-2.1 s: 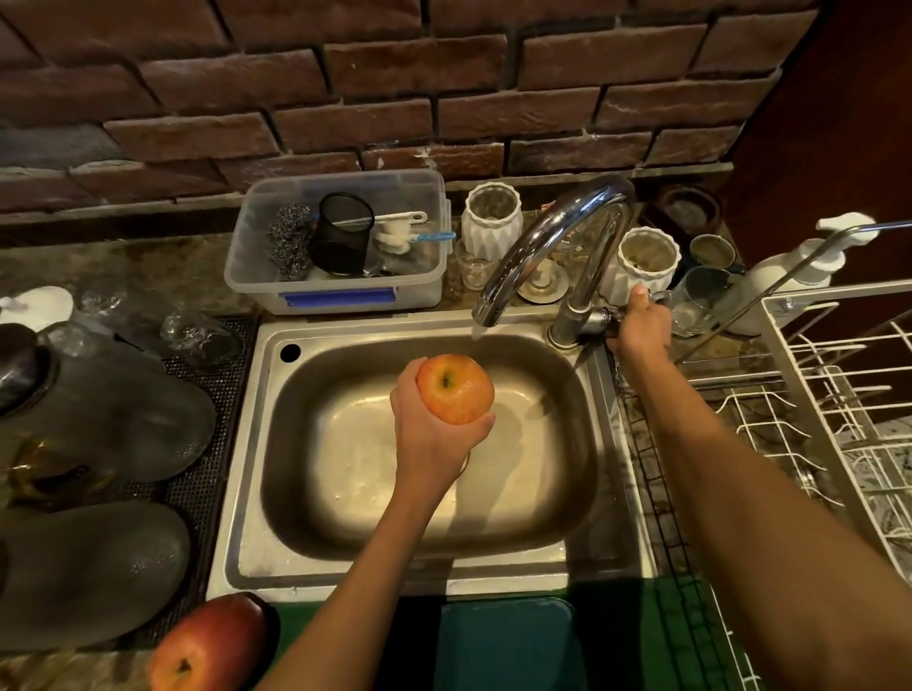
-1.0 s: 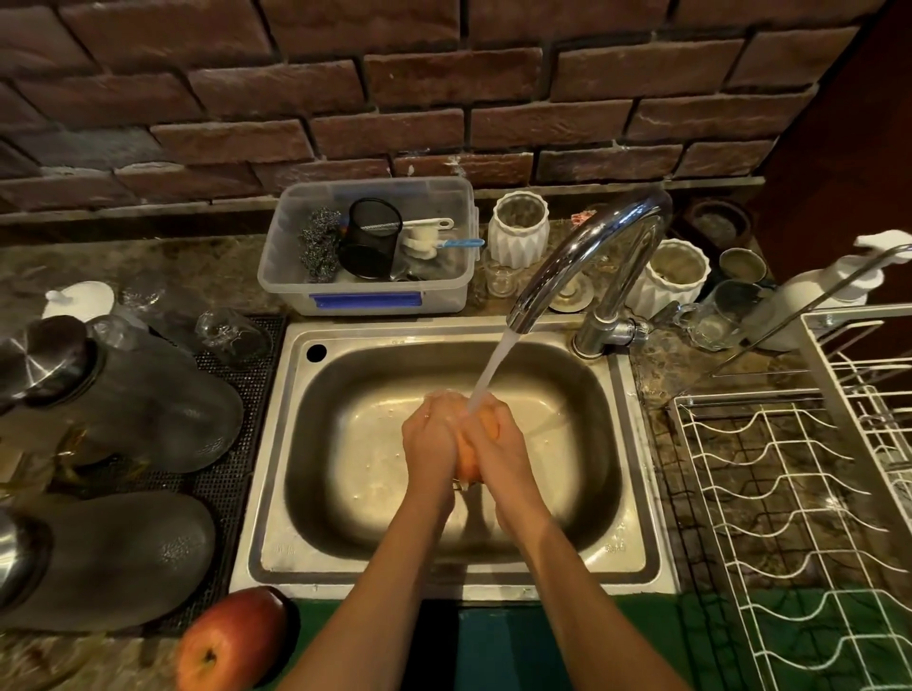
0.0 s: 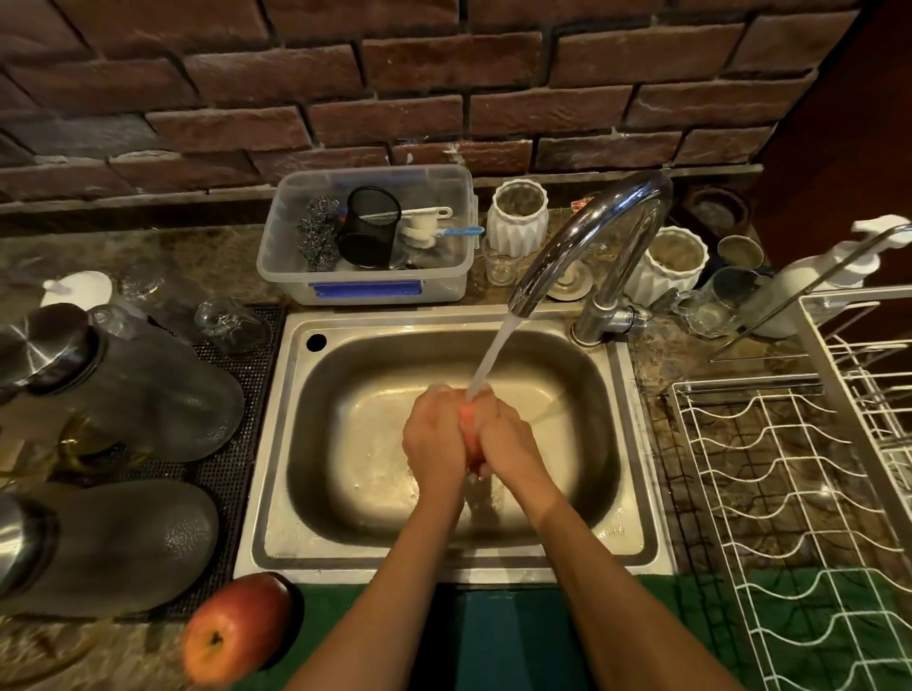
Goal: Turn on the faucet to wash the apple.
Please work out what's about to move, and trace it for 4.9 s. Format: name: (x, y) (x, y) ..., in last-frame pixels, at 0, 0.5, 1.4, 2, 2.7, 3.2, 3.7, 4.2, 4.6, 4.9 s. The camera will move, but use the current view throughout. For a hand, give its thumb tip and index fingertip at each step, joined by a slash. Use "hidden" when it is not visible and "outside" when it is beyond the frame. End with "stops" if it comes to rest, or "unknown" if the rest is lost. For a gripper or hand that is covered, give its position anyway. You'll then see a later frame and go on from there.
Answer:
yellow-orange apple: (467, 427) (471, 436) (465, 432) (455, 422) (449, 435) (451, 443) (446, 462) (398, 637) outside outside
left hand: (444, 391)/(464, 396) (456, 397)/(468, 390) (445, 391)/(466, 400) (437, 396)/(454, 400) (447, 409)/(423, 395) (446, 417)/(430, 406) (437, 438)/(431, 425) (420, 651)/(383, 578) outside/(401, 682) outside/(409, 681)
right hand: (484, 384)/(457, 412) (490, 389)/(457, 405) (459, 396)/(455, 393) (456, 388)/(456, 374) (531, 465)/(533, 434) (593, 548)/(609, 504) (594, 556)/(609, 509) (597, 546)/(609, 498) stops

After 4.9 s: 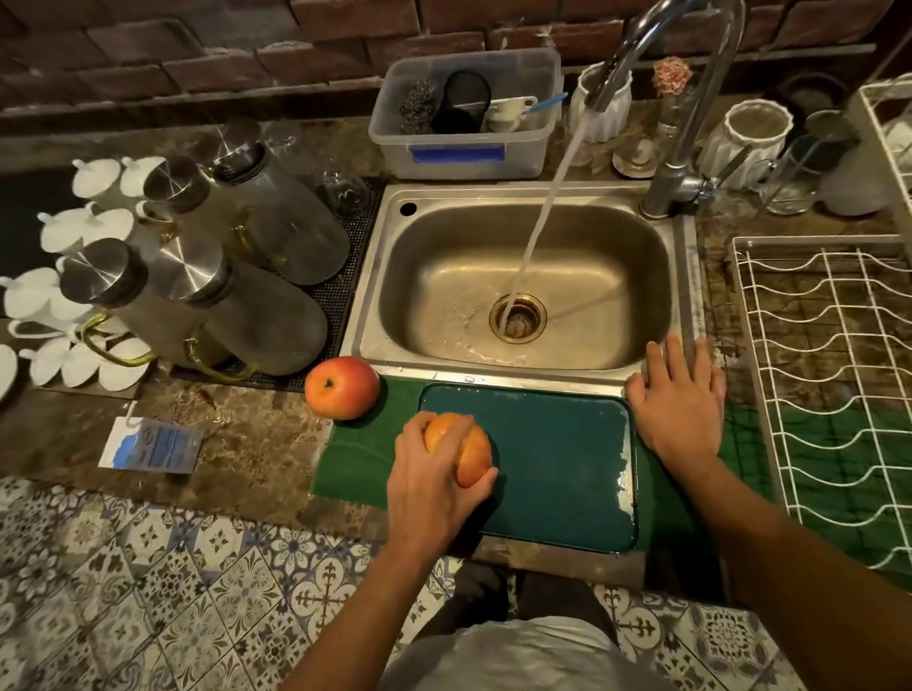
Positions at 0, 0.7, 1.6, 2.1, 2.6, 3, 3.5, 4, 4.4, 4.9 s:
red apple: (342, 388) (346, 383) (445, 286) (546, 236) (550, 251) (534, 253) (532, 248) (529, 244) (538, 259) (541, 260)
left hand: (497, 473)/(470, 420) (394, 396)/(346, 357) (477, 291)/(427, 253) (561, 197)/(548, 194) (555, 201)/(561, 188) (537, 208)/(543, 200) (517, 214)/(534, 210) (520, 212)/(532, 212) (532, 208)/(546, 207) (534, 208)/(547, 206)
right hand: (641, 374)/(657, 348) (641, 371)/(658, 344) (640, 374)/(656, 347) (569, 202)/(579, 181) (564, 206)/(541, 215) (542, 207)/(530, 210) (522, 218)/(527, 208) (528, 204)/(531, 188) (560, 211)/(536, 227) (556, 215)/(533, 221)

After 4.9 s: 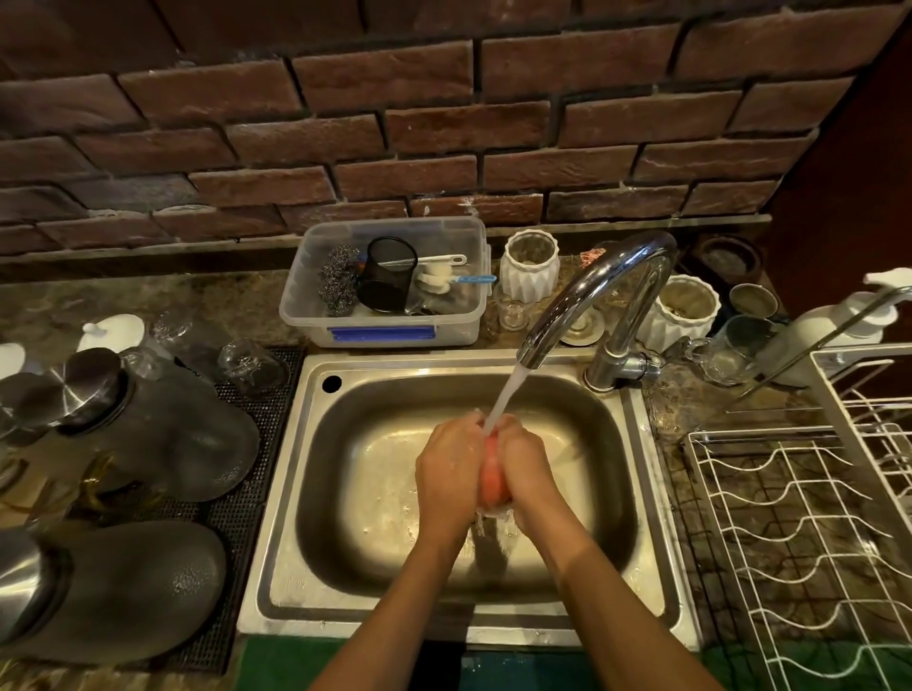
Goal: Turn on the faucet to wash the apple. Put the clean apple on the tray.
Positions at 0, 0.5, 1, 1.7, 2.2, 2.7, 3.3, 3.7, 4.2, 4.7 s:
red apple: (486, 466) (479, 447) (486, 468) (467, 476) (474, 578) outside outside outside outside outside
left hand: (471, 424)/(486, 414) (510, 459)/(474, 404) (497, 456)/(477, 425) (467, 465)/(459, 443) (475, 574)/(466, 535) outside outside outside (348, 617)/(332, 567) (383, 625)/(374, 568)
right hand: (497, 420)/(472, 427) (503, 407)/(488, 412) (563, 489)/(555, 465) (633, 628)/(636, 590) (631, 635)/(638, 582) stops

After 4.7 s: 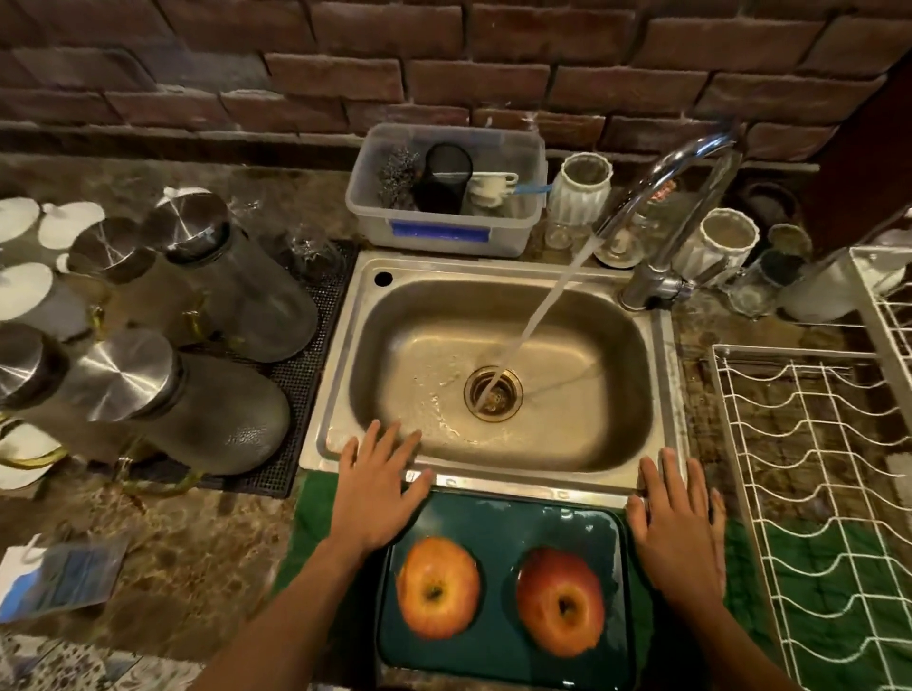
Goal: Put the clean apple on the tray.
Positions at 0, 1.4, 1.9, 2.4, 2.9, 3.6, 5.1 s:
yellow-orange apple: (437, 587) (437, 587) (437, 587) (437, 587) (439, 586) (436, 596) (590, 316)
red apple: (560, 603) (560, 603) (560, 603) (560, 603) (557, 600) (559, 605) outside
dark green tray: (506, 590) (506, 590) (506, 590) (506, 590) (505, 573) (505, 575) (684, 339)
left hand: (429, 469)/(417, 433) (429, 465)/(417, 432) (428, 464)/(414, 430) (407, 499)/(392, 460) (421, 555)/(393, 521) (426, 578)/(396, 542) (571, 212)/(477, 256)
right hand: (637, 498)/(648, 462) (707, 265)/(718, 261) (677, 271)/(706, 265) (634, 472)/(644, 453) (578, 586)/(634, 546) (576, 600)/(623, 571) outside

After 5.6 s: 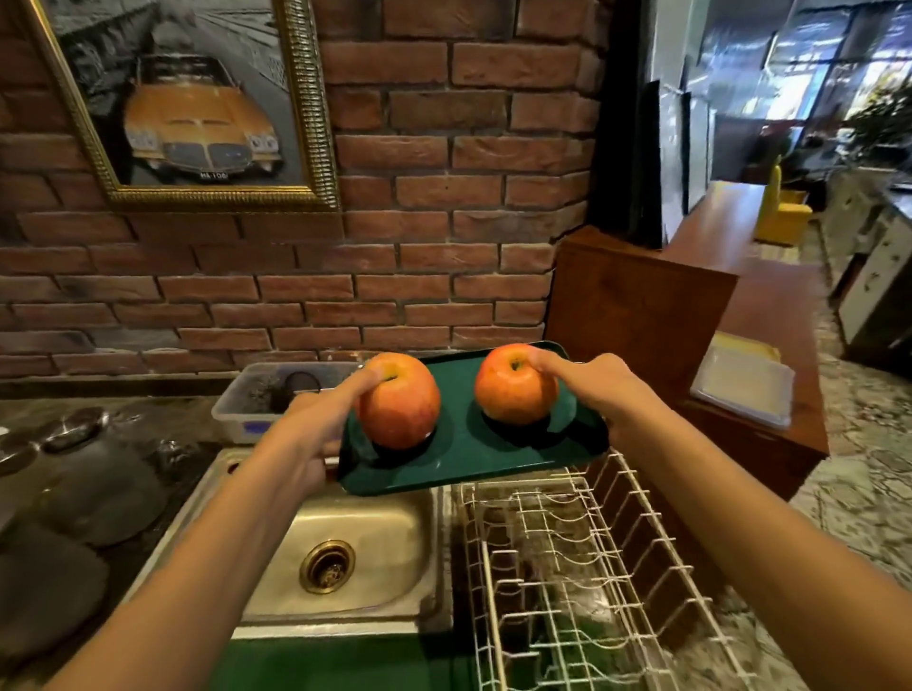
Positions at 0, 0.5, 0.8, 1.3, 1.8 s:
yellow-orange apple: (398, 400) (512, 404) (505, 412) (501, 421) (496, 422)
red apple: (516, 383) (615, 401) (604, 411) (599, 420) (594, 421)
dark green tray: (470, 419) (572, 426) (563, 435) (559, 443) (553, 444)
left hand: (387, 373)/(369, 403) (499, 376)/(472, 401) (495, 385)/(462, 412) (488, 399)/(457, 424) (485, 398)/(453, 427)
right hand: (528, 349)/(564, 366) (626, 367)/(648, 391) (613, 382)/(632, 406) (608, 389)/(626, 412) (605, 391)/(618, 418)

